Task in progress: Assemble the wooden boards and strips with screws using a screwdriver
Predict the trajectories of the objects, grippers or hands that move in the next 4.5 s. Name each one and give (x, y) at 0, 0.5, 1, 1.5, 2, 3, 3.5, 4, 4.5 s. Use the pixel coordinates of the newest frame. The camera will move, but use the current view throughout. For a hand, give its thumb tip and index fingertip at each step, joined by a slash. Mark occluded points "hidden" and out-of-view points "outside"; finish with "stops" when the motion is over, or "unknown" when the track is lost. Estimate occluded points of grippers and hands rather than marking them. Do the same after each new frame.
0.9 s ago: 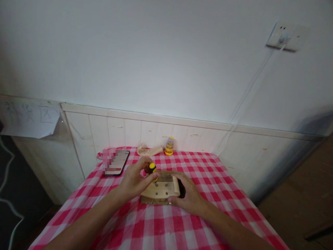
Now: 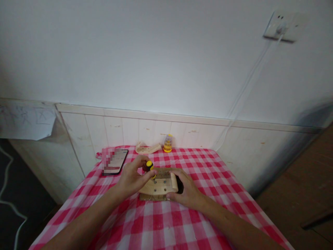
yellow and black screwdriver: (151, 169) (152, 168) (157, 169) (158, 169) (159, 172) (149, 166) (150, 168) (151, 168) (157, 169)
left hand: (153, 168)/(149, 163) (154, 169)/(153, 164) (157, 169)/(156, 162) (158, 171)/(158, 164) (159, 173)/(159, 168) (152, 165)/(149, 161) (153, 167)/(150, 163) (154, 167)/(153, 163) (158, 170)/(157, 164)

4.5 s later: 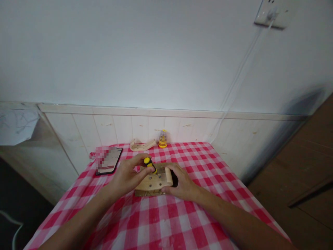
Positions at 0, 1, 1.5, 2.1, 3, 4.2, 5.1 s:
yellow and black screwdriver: (150, 165) (154, 166) (154, 167) (154, 167) (156, 169) (155, 168) (145, 166)
left hand: (152, 166)/(151, 160) (155, 167)/(155, 163) (153, 167)/(157, 156) (154, 168)/(156, 161) (155, 172)/(156, 169) (153, 167)/(158, 158) (142, 163)/(148, 151)

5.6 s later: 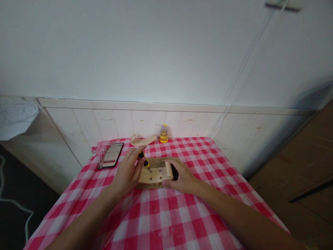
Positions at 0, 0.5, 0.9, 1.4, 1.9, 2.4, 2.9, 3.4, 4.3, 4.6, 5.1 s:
yellow and black screwdriver: (144, 160) (145, 162) (146, 162) (150, 157) (163, 154) (157, 157) (158, 158) (160, 157) (164, 157) stops
left hand: (142, 157)/(146, 146) (145, 157)/(147, 150) (143, 160)/(150, 149) (152, 155)/(155, 145) (165, 146)/(171, 142) (157, 152)/(161, 144) (161, 154)/(161, 149) (161, 158)/(164, 151) (141, 156)/(145, 161) (139, 160)/(150, 168) (136, 154)/(149, 167)
right hand: (162, 184)/(163, 160) (161, 184)/(162, 161) (162, 183)/(163, 160) (162, 184)/(163, 161) (162, 186)/(163, 162) (162, 185)/(163, 160) (162, 185)/(163, 160) (163, 184)/(164, 159) (165, 157)/(162, 147) (166, 159)/(163, 148) (163, 160)/(165, 150)

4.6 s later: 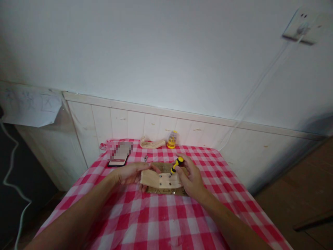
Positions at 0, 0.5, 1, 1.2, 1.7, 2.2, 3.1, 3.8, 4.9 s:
yellow and black screwdriver: (177, 165) (178, 166) (171, 166) (168, 165) (164, 165) (164, 166) (179, 162) (176, 165) (175, 166)
left hand: (152, 163)/(159, 173) (148, 157)/(158, 172) (145, 164)/(156, 170) (143, 169)/(156, 170) (142, 175)/(155, 170) (143, 174)/(156, 170) (143, 177)/(156, 172) (145, 177)/(157, 172) (155, 184)/(156, 180)
right hand: (178, 166)/(176, 155) (175, 166)/(178, 157) (170, 167)/(171, 156) (166, 167)/(168, 155) (163, 165)/(161, 154) (163, 166)/(160, 155) (177, 161)/(179, 151) (175, 164)/(175, 155) (174, 166)/(174, 157)

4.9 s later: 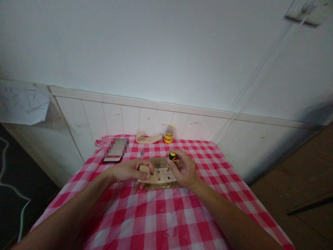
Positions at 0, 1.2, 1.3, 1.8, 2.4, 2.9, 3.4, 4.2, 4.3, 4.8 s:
yellow and black screwdriver: (171, 160) (171, 157) (171, 157) (172, 156) (165, 157) (163, 159) (167, 157) stops
left hand: (151, 178)/(153, 174) (149, 167)/(155, 165) (149, 167)/(155, 164) (148, 167)/(156, 165) (150, 170)/(158, 168) (150, 170)/(157, 168) (149, 168)/(157, 166) (145, 167)/(152, 164) stops
right hand: (170, 160)/(170, 151) (168, 156)/(171, 149) (168, 155)/(171, 149) (171, 155)/(175, 147) (164, 159)/(168, 149) (162, 159)/(162, 149) (163, 157)/(168, 147) (167, 156)/(169, 147) (168, 156)/(168, 146) (166, 156)/(169, 149)

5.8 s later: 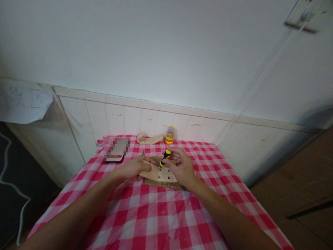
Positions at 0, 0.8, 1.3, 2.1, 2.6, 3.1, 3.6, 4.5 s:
yellow and black screwdriver: (165, 158) (165, 159) (173, 157) (170, 158) (171, 159) (171, 158) (165, 159) (164, 159)
right hand: (164, 159)/(167, 149) (162, 162)/(165, 151) (171, 156)/(174, 146) (169, 159)/(169, 148) (167, 158)/(170, 150) (166, 157)/(171, 148) (163, 160)/(165, 150) (165, 160)/(163, 148)

